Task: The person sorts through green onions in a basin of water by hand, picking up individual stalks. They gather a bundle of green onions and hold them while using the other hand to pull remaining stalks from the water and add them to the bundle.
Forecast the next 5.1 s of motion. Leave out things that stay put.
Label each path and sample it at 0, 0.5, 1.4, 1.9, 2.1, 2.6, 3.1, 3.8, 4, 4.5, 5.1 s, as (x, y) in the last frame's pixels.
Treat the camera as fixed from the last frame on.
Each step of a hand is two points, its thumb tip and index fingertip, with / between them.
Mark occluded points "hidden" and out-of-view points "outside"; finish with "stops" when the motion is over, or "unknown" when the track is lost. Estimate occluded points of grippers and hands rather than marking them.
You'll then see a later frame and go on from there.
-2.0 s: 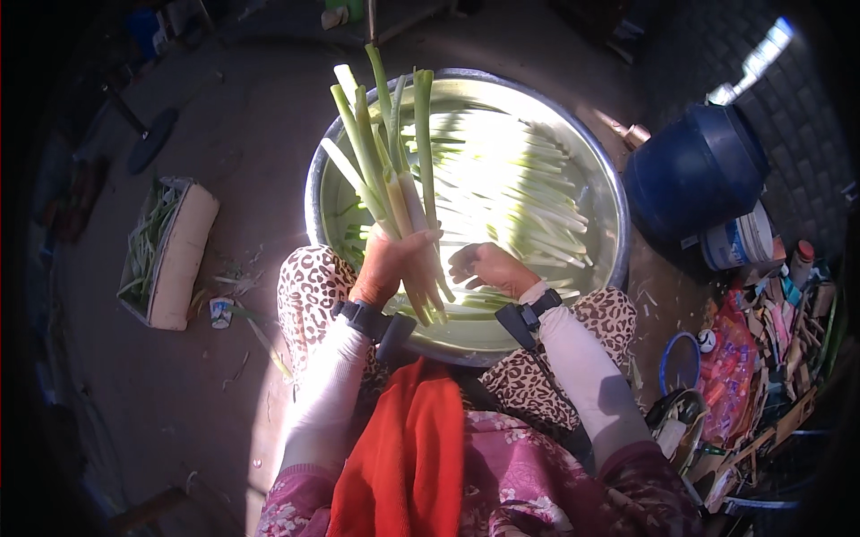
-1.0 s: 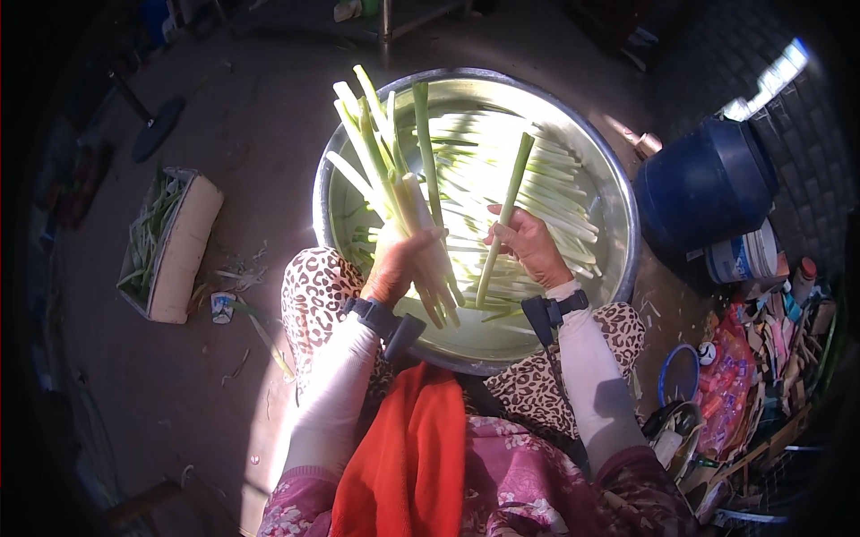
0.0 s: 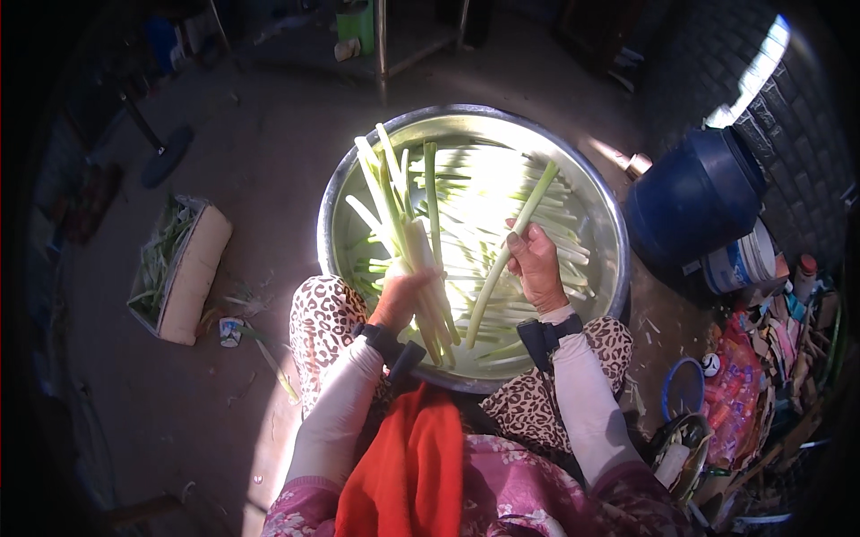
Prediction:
bundle of green onions: (410, 250) (419, 247) (408, 241) (403, 250) (392, 237) (366, 200) (354, 205) (360, 206) stops
thick curved green onion: (508, 248) (449, 253) (423, 238) (415, 246) (403, 234) (387, 202) stops
thick pale green onion: hidden hidden hidden hidden hidden hidden (500, 306) (513, 311) (522, 301) (532, 296) (507, 310)
left hand: (433, 270)/(435, 270) (446, 276)/(449, 263) (430, 261)/(434, 254) (420, 254)/(424, 248) (411, 244)/(413, 235) (393, 216)/(392, 201) (378, 218)/(380, 210) (386, 221)/(385, 214) stops
right hand: (509, 236)/(507, 225) (451, 266)/(455, 238) (438, 304)/(454, 248) (435, 322)/(443, 285) (455, 330)/(451, 297) (481, 349)/(477, 325) (527, 304)/(519, 296) (491, 325)/(500, 312) (504, 306)/(515, 302) (525, 292)/(535, 281) (493, 304)/(493, 307)

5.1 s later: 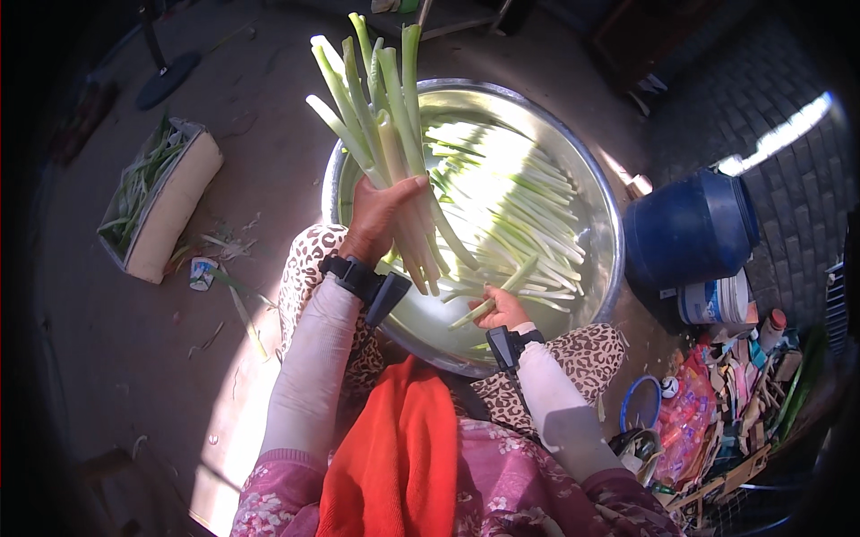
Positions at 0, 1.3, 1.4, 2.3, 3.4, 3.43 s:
thick pale green onion: (497, 297) (564, 244) (573, 232) (504, 257) (522, 227) (521, 230)
thin green onion: hidden (527, 249) (533, 245) (479, 274) (502, 244) (494, 246)
right hand: (486, 288)/(484, 291) (548, 243)/(549, 237) (557, 232)/(560, 225) (501, 273)/(492, 262) (516, 246)/(523, 248) (513, 248)/(520, 250)

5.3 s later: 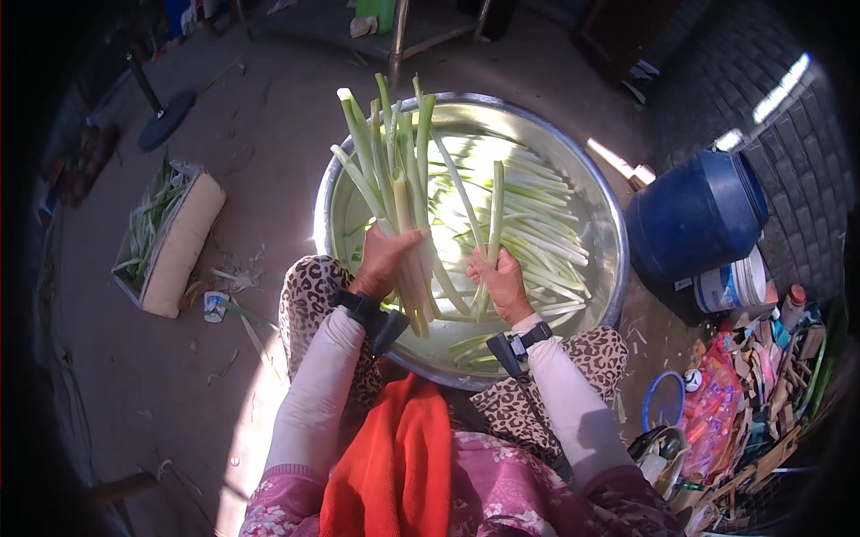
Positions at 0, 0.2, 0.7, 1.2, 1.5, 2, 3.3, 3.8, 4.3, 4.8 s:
bundle of green onions: (400, 215) (415, 226) (418, 232) (428, 241) (432, 243) (419, 236) (406, 218) stops
left hand: (425, 230)/(419, 224) (434, 241)/(431, 235) (429, 249)/(438, 246) (440, 257)/(448, 246) (446, 258)/(450, 247) (430, 241)/(435, 239) (416, 238)/(438, 239) (408, 223)/(426, 222) stops
right hand: (474, 259)/(476, 257) (456, 266)/(459, 260) (437, 292)/(448, 253) (449, 292)/(458, 248) (447, 295)/(452, 255) (438, 286)/(450, 245) (439, 319)/(447, 257) (457, 286)/(453, 252) (455, 298)/(448, 264) (458, 287)/(458, 284)

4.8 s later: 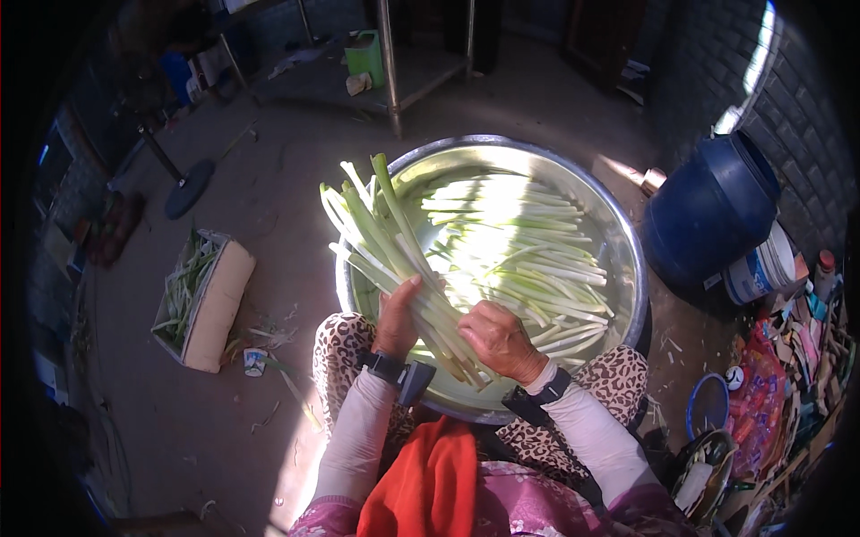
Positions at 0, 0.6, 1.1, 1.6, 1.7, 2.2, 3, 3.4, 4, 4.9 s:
bundle of green onions: (408, 277) (406, 283) (398, 281) (374, 244) (374, 244) (367, 251) stops
left hand: (414, 278)/(430, 273) (399, 271)/(419, 268) (391, 265)/(416, 261) (373, 233)/(391, 225) (375, 234)/(392, 226) (366, 240)/(387, 235) (366, 243)/(386, 238) (363, 244)/(387, 239) (364, 242)/(387, 238) (371, 238)/(392, 232)
right hand: (468, 330)/(467, 328) (499, 325)/(497, 320) (528, 320)/(524, 314) (514, 342)/(508, 335) (518, 339)/(514, 330) (513, 372)/(514, 357) (509, 344)/(511, 340) (512, 339)/(515, 335) (513, 325)/(516, 329) (522, 316)/(520, 320)

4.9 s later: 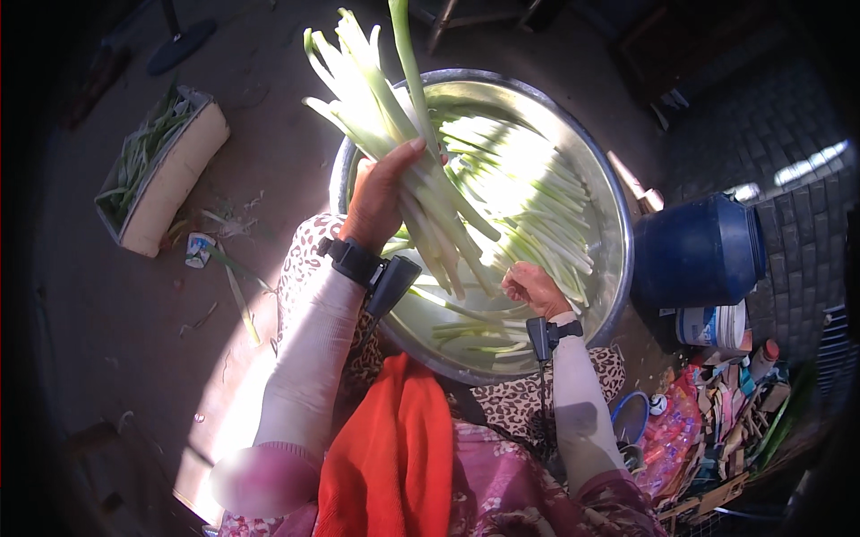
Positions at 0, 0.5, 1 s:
right hand: (513, 279)/(508, 281) (521, 274)/(521, 277) (493, 303)/(498, 304)

